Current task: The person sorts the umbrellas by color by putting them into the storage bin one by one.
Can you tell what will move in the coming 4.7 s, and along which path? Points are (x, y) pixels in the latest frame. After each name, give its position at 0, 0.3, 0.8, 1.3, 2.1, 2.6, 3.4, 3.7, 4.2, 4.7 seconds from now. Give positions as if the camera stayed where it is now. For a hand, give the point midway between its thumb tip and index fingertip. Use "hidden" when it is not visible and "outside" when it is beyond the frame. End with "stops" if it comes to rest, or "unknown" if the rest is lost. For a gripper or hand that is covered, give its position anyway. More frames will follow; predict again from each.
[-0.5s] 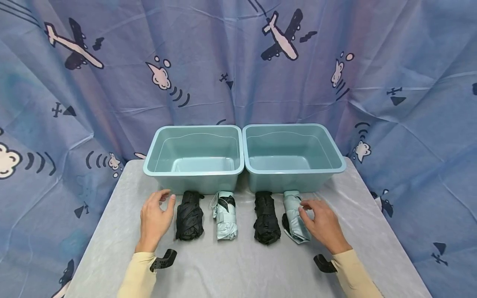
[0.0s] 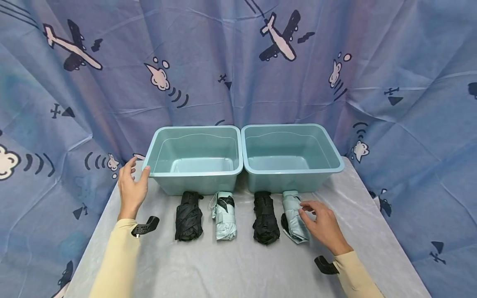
light blue folded umbrella: (294, 217) (294, 217) (294, 217) (294, 217) (293, 217) (294, 215) (255, 191) (215, 157) (179, 147) (173, 154)
right hand: (307, 207) (307, 208) (307, 207) (306, 205) (294, 209) (297, 209) (257, 183) (218, 150) (184, 138) (178, 147)

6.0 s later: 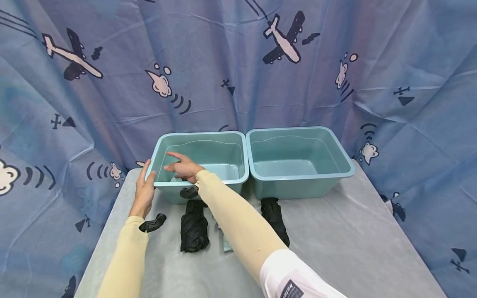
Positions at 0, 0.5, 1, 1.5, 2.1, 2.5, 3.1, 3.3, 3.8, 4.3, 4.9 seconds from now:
black folded umbrella: (275, 221) (275, 221) (275, 221) (275, 221) (275, 228) (274, 228) (277, 224) (277, 206) (275, 146) (270, 153) (262, 158)
right hand: (174, 160) (183, 158) (215, 175) (259, 197) (274, 213) (272, 215) (272, 209) (274, 191) (275, 135) (268, 142) (263, 153)

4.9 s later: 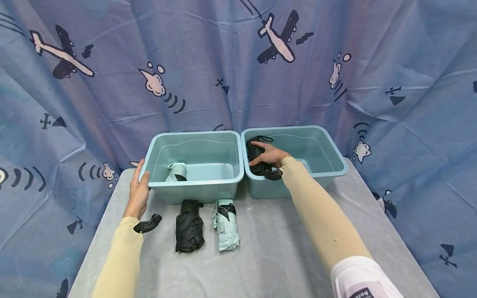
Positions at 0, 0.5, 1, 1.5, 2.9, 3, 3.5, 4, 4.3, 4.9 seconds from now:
light blue folded umbrella with black patch: (227, 225) (227, 225) (227, 225) (227, 225) (227, 225) (226, 226) (222, 226) (210, 225) (200, 174) (192, 158)
right hand: (258, 152) (258, 157) (258, 158) (258, 154) (228, 217) (226, 219) (222, 221) (206, 220) (198, 168) (195, 150)

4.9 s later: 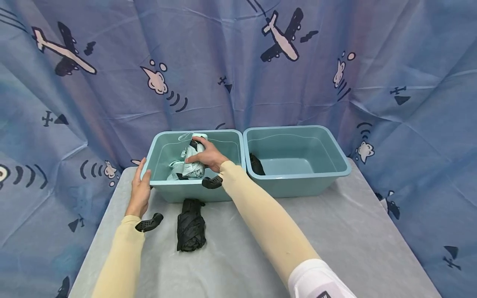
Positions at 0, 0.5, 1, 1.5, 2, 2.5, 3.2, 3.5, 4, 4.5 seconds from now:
light blue folded umbrella with black patch: (195, 157) (194, 163) (195, 165) (191, 167) (188, 169) stops
right hand: (197, 149) (196, 160) (195, 164) (192, 168) (189, 169) (188, 169) (189, 161) (195, 165) (198, 209) (189, 220)

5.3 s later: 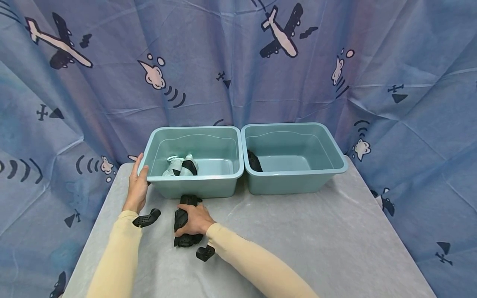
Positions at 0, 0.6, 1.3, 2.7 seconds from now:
black folded umbrella: (188, 221) (191, 219) (259, 151) (267, 157)
right hand: (185, 219) (190, 216) (262, 147) (268, 158)

